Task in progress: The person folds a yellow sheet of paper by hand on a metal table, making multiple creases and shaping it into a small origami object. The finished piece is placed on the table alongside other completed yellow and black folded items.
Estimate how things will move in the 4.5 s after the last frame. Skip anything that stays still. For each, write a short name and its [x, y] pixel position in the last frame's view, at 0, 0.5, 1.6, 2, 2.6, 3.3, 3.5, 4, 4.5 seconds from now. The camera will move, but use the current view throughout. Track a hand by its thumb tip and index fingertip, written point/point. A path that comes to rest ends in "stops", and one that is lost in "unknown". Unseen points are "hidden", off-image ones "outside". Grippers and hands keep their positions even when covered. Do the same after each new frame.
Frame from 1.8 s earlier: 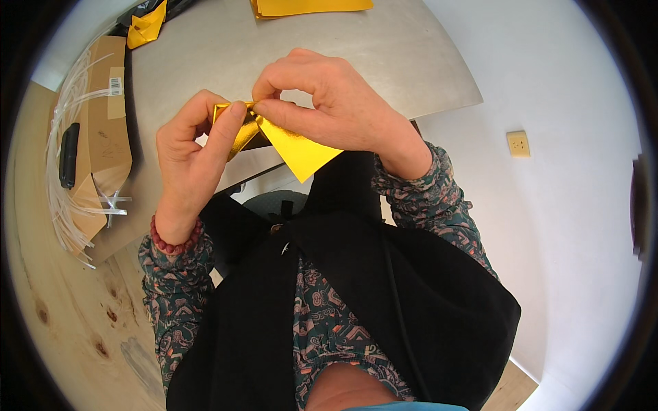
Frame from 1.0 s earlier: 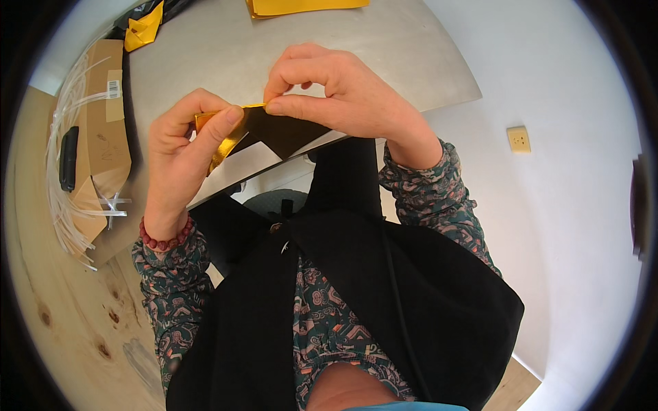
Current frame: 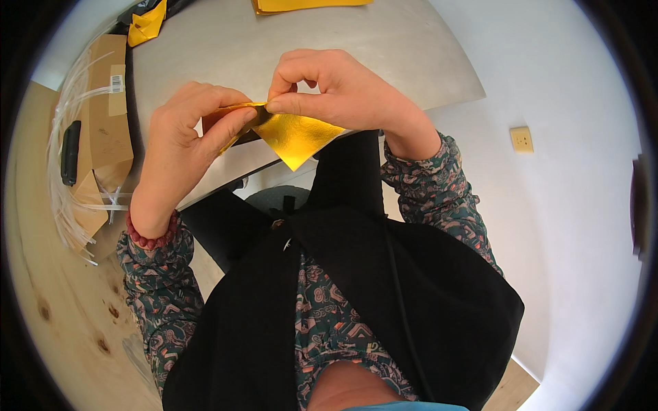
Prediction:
folded gold foil paper: [273, 128] [262, 128] [288, 162] [277, 141] [238, 53] [195, 40] [200, 40] [211, 41] [205, 40]
left hand: [237, 116]/[236, 105] [234, 127]/[233, 121] [245, 166]/[268, 171] [227, 146]/[247, 138] [214, 75]/[227, 70] [186, 56]/[201, 49] [193, 57]/[208, 48] [202, 56]/[219, 52] [199, 53]/[214, 51]
right hand: [274, 108]/[275, 103] [286, 119]/[286, 110] [292, 124]/[263, 139] [273, 133]/[267, 131] [231, 45]/[226, 39] [243, 39]/[245, 42] [228, 62]/[232, 59] [223, 69]/[223, 62] [220, 78]/[223, 72]

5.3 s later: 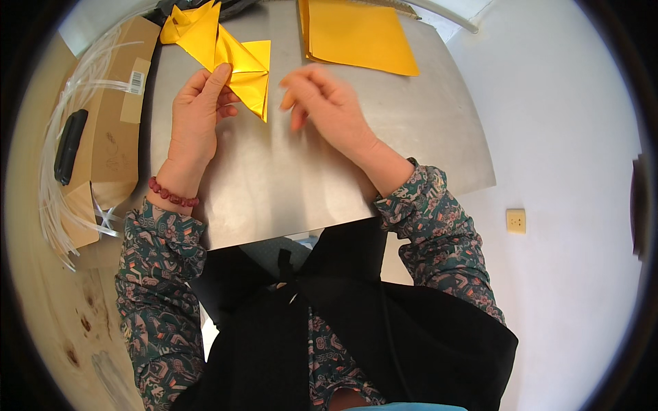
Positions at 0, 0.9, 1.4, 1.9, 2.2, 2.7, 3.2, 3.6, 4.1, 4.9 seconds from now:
folded gold foil paper: [230, 60] [259, 72] [260, 87] [259, 76] [258, 70] [261, 65] [255, 73] stops
left hand: [227, 65]/[233, 77] [251, 84]/[259, 86] [249, 83]/[258, 85] [253, 87]/[257, 93] [253, 87]/[257, 93] [257, 87]/[261, 85] [251, 86]/[256, 89] [244, 86]/[256, 83] [241, 87]/[256, 87] [239, 88]/[247, 77]
right hand: [284, 90]/[281, 90] [280, 114]/[268, 106] [288, 108]/[273, 94] [283, 104]/[281, 90] [282, 104]/[277, 91] [286, 89]/[282, 92] [282, 91]/[281, 74] [284, 79]/[278, 71] [283, 79]/[281, 78] [278, 84]/[275, 83]

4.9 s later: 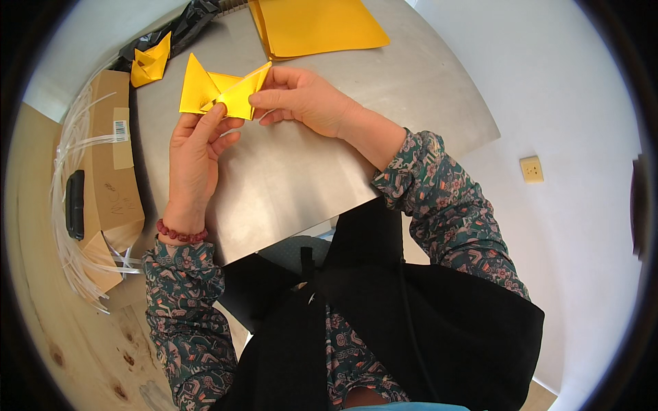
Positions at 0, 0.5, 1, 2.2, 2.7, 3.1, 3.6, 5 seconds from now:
folded gold foil paper: [223, 92] [231, 95] [235, 95] [229, 95] [231, 95] [232, 93] [231, 96] [241, 103]
left hand: [214, 108]/[221, 95] [218, 109]/[231, 102] [227, 111]/[237, 101] [226, 109]/[236, 100] [226, 108]/[238, 101] [211, 96]/[240, 95] [233, 107]/[240, 99] [243, 114]/[249, 104]
right hand: [250, 94]/[248, 93] [254, 101]/[252, 98] [261, 77]/[254, 91] [258, 100]/[260, 102] [260, 100]/[258, 105] [262, 97]/[258, 101] [259, 101]/[257, 102] [267, 73]/[267, 89]

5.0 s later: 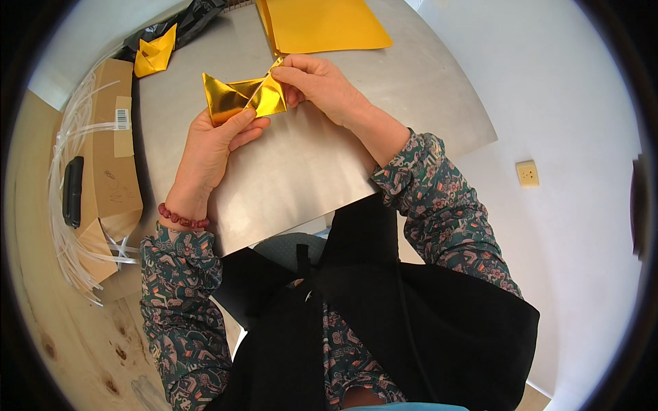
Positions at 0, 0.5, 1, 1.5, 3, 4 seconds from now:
folded gold foil paper: [245, 97] [230, 92] [231, 94] [232, 97] [240, 98] [225, 103]
left hand: [247, 108]/[252, 99] [232, 106]/[240, 95] [233, 107]/[240, 98] [232, 110]/[239, 101] [205, 97]/[235, 99] [212, 103]/[226, 100]
right hand: [273, 68]/[272, 85] [262, 92]/[263, 95] [264, 98]/[268, 101] [262, 98]/[268, 101] [264, 96]/[276, 94] [254, 91]/[251, 64]

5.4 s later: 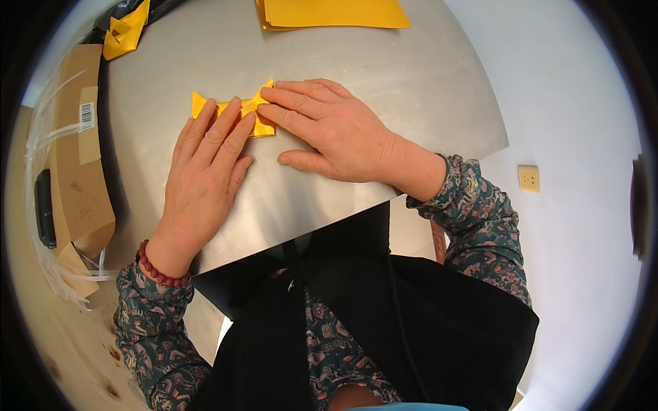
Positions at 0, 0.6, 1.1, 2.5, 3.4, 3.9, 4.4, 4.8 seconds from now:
folded gold foil paper: [234, 114] [231, 116] [234, 120] [225, 121] [223, 121] [218, 129] [241, 200] [207, 101]
left hand: [238, 157]/[246, 112] [247, 164]/[245, 117] [250, 166]/[261, 121] [242, 164]/[254, 126] [245, 161]/[254, 125] [257, 186]/[242, 141] [271, 217]/[272, 201] [174, 112]/[176, 106]
right hand: [280, 155]/[259, 105] [286, 156]/[265, 100] [290, 157]/[268, 107] [275, 153]/[257, 105] [271, 139]/[256, 103] [281, 97]/[266, 67] [285, 85]/[278, 65] [289, 78]/[275, 51]

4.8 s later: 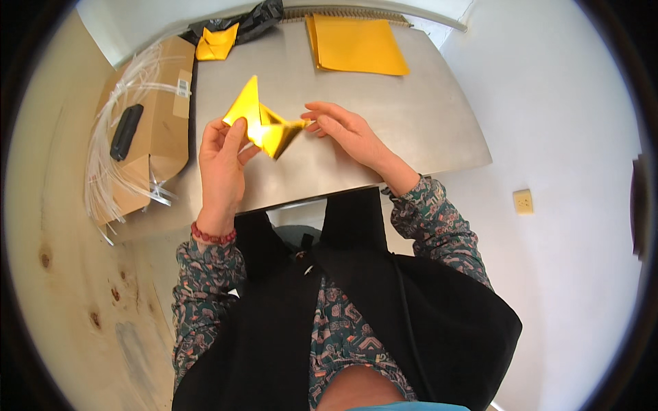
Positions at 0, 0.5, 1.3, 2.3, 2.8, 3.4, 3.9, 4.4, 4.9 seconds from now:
folded gold foil paper: [262, 123] [279, 149] [277, 154] [277, 158] [277, 160] [274, 159] [272, 162] stops
left hand: [240, 122]/[239, 120] [258, 170]/[254, 145] [269, 175]/[278, 157] [268, 188]/[280, 168] [273, 194]/[278, 173] [281, 211]/[285, 178] [286, 218]/[281, 182] stops
right hand: [316, 122]/[307, 105] [311, 146]/[299, 122] [304, 167]/[299, 153] [306, 180]/[296, 166] [304, 177]/[296, 159] [304, 178]/[294, 166] [304, 178]/[291, 171] [306, 177]/[286, 166] [307, 181]/[279, 175]

